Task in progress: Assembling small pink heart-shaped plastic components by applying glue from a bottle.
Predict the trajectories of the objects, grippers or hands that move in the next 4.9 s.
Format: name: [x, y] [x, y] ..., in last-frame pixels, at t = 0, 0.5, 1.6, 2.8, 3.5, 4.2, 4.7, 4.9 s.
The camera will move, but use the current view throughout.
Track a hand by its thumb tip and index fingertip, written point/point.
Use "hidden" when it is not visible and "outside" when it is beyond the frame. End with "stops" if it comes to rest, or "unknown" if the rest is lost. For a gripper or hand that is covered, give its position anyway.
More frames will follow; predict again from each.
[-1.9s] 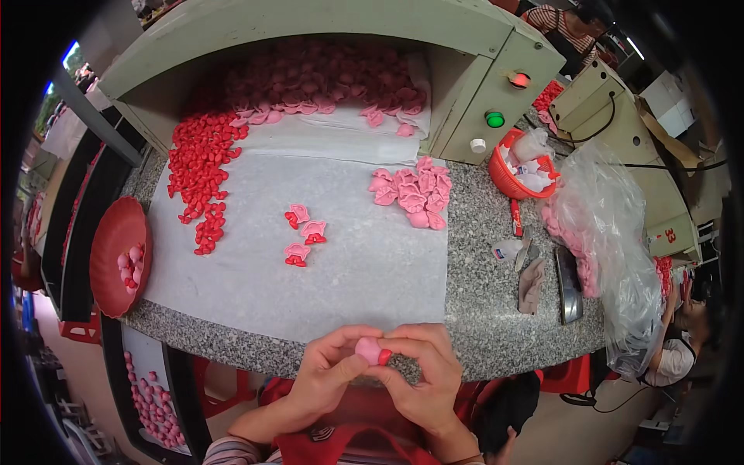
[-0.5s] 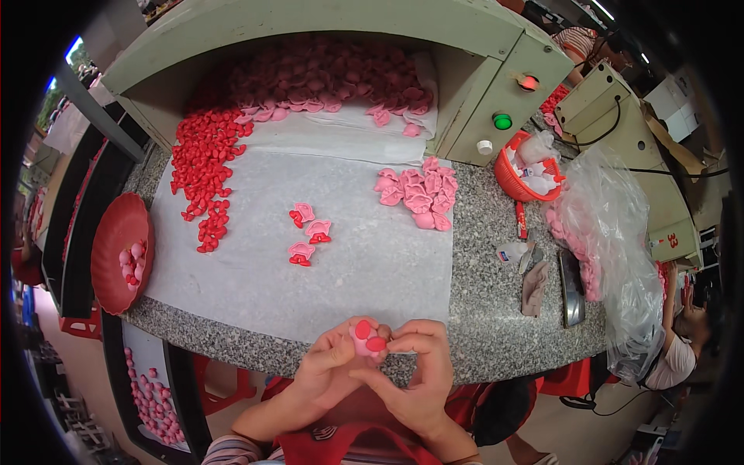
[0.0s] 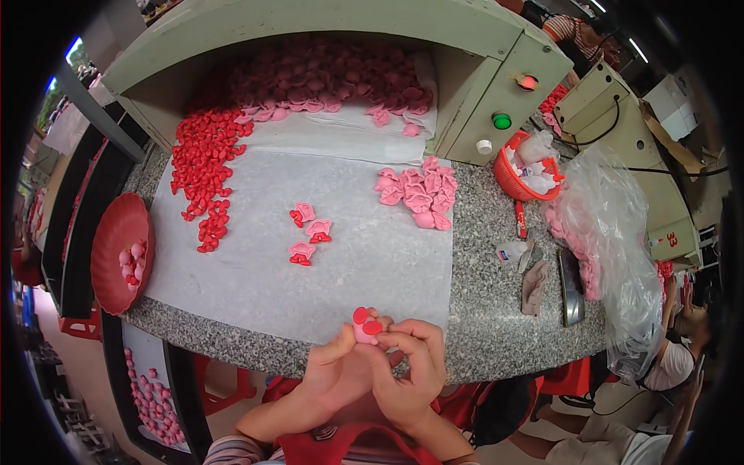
pink plastic toy with red feet: [367, 327] [366, 332] [377, 345] [391, 366] [370, 357] [388, 366] stops
left hand: [343, 321]/[372, 313] [343, 331]/[372, 316] [378, 369]/[382, 332] [394, 377]/[392, 354] [373, 369]/[371, 346] [390, 376]/[387, 356] stops
right hand: [368, 343]/[385, 339] [371, 345]/[386, 340] [385, 359]/[396, 346] [355, 398]/[362, 328] [325, 370]/[347, 319] [362, 405]/[354, 330] stops

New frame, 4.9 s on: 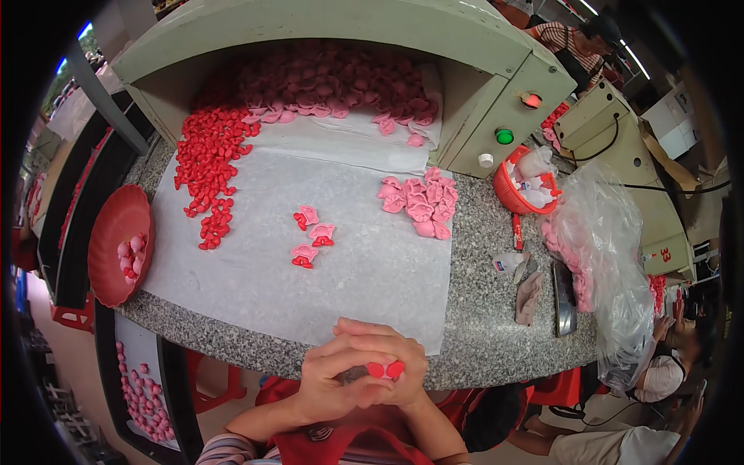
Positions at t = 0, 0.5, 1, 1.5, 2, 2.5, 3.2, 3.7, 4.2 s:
pink plastic toy with red feet: [385, 371] [352, 358] [354, 360] [373, 356] [373, 355] [374, 375] [364, 349] stops
left hand: [384, 378]/[384, 361] [360, 376]/[361, 349] [364, 377]/[364, 351] [373, 373]/[377, 344] [373, 375]/[373, 339] [377, 394]/[378, 364] [348, 351]/[360, 326] [349, 351]/[361, 318] [356, 364]/[354, 326]
right hand: [358, 407]/[352, 333] [353, 390]/[383, 360] [363, 372]/[379, 363] [378, 365]/[393, 342] [369, 380]/[390, 334] [329, 408]/[339, 326] [353, 372]/[372, 349] [354, 365]/[373, 354] [366, 365]/[375, 339]

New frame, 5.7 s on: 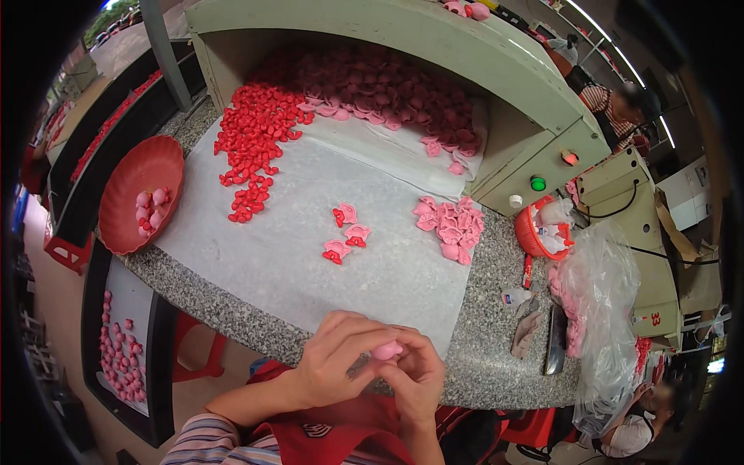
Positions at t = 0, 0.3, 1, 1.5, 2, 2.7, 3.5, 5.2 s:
pink plastic toy with red feet: [387, 350] [394, 349] [151, 197] [172, 187] stops
pink half shell with red feet: [344, 215] [344, 215] [344, 215] [344, 215] [355, 213] [406, 334] [397, 340] hidden
small glue bottle: [516, 296] [516, 296] [516, 296] [516, 296] [516, 296] [464, 360] [431, 406] [441, 412]
left hand: [380, 356]/[389, 331] [390, 360]/[399, 328] [155, 195]/[148, 185] [328, 209]/[329, 192] [353, 203]/[354, 203] [381, 336]/[403, 310] [376, 350]/[392, 315] unknown
right hand: [382, 364]/[396, 332] [402, 355]/[398, 330] [388, 323]/[387, 307] [380, 346]/[374, 335] [490, 329]/[502, 321] [456, 362]/[461, 350] [409, 402]/[431, 389] [415, 402]/[436, 391]

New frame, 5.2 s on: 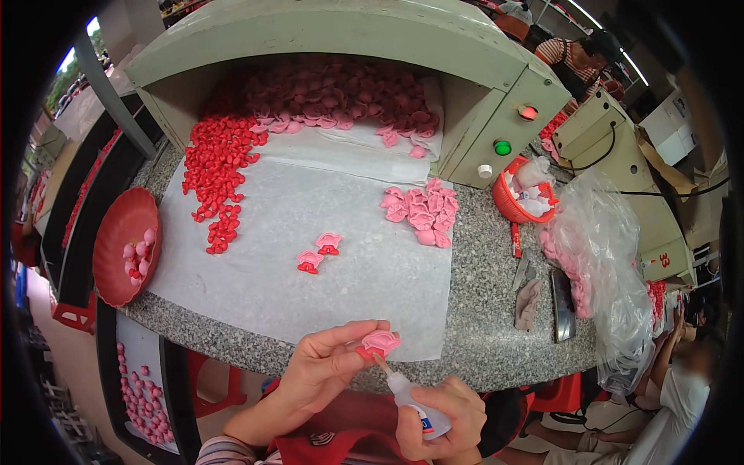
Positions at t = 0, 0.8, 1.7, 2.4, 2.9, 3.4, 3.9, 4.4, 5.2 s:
pink half shell with red feet: hidden [369, 344] [358, 342] [353, 335] [352, 336] [351, 336] hidden hidden hidden
small glue bottle: [418, 407] [413, 399] [422, 394] [424, 393] [425, 393] [422, 391] [418, 391] [409, 395] [411, 400]
right hand: [398, 399]/[412, 386] [398, 393]/[412, 380] [407, 388]/[422, 374] unknown

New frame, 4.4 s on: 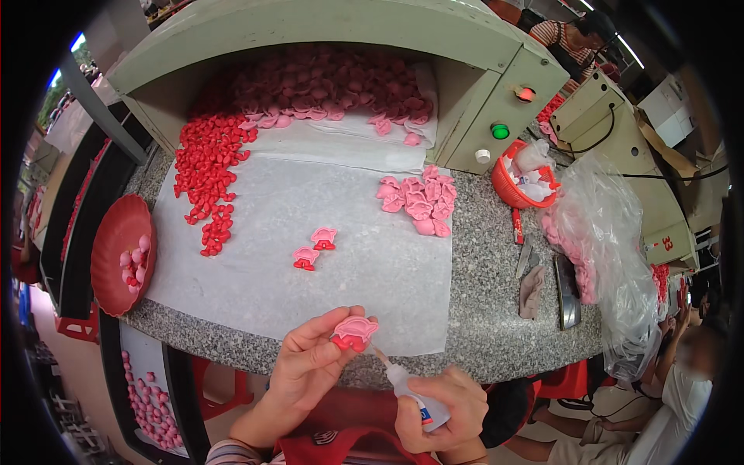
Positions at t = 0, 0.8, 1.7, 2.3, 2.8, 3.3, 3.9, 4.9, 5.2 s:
small glue bottle: [418, 399] [421, 404] [412, 409] [408, 408] [405, 407] [403, 406] [509, 274] [511, 263] [511, 263]
plain pink half shell: [442, 229] [442, 229] [442, 229] [442, 229] [442, 229] [442, 229] [442, 229] [406, 280] [410, 292]

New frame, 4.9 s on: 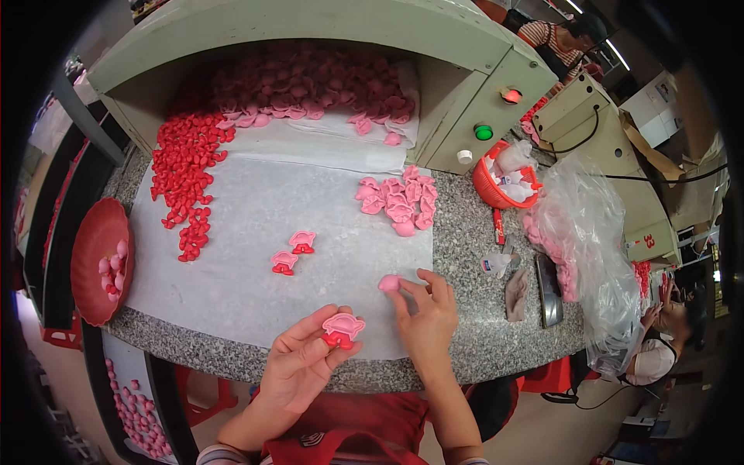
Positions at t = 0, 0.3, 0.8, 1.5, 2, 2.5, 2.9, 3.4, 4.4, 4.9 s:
pink half shell with red feet: [347, 332] [350, 330] [353, 343] [359, 347] [359, 347] [361, 347] [361, 347] [364, 351] [355, 361] [357, 355]
plain pink half shell: [388, 284] [393, 296] [362, 350] [361, 357] [361, 356] [362, 357] [363, 357] [366, 358] [361, 367] [362, 360]
right hand: [405, 289]/[408, 276] [396, 306]/[403, 287] [357, 367]/[375, 342] [358, 367]/[378, 350] [359, 364]/[376, 353] [360, 361]/[375, 357] [359, 362]/[372, 358] [361, 363]/[370, 365] [356, 379]/[357, 344] [353, 375]/[359, 344]

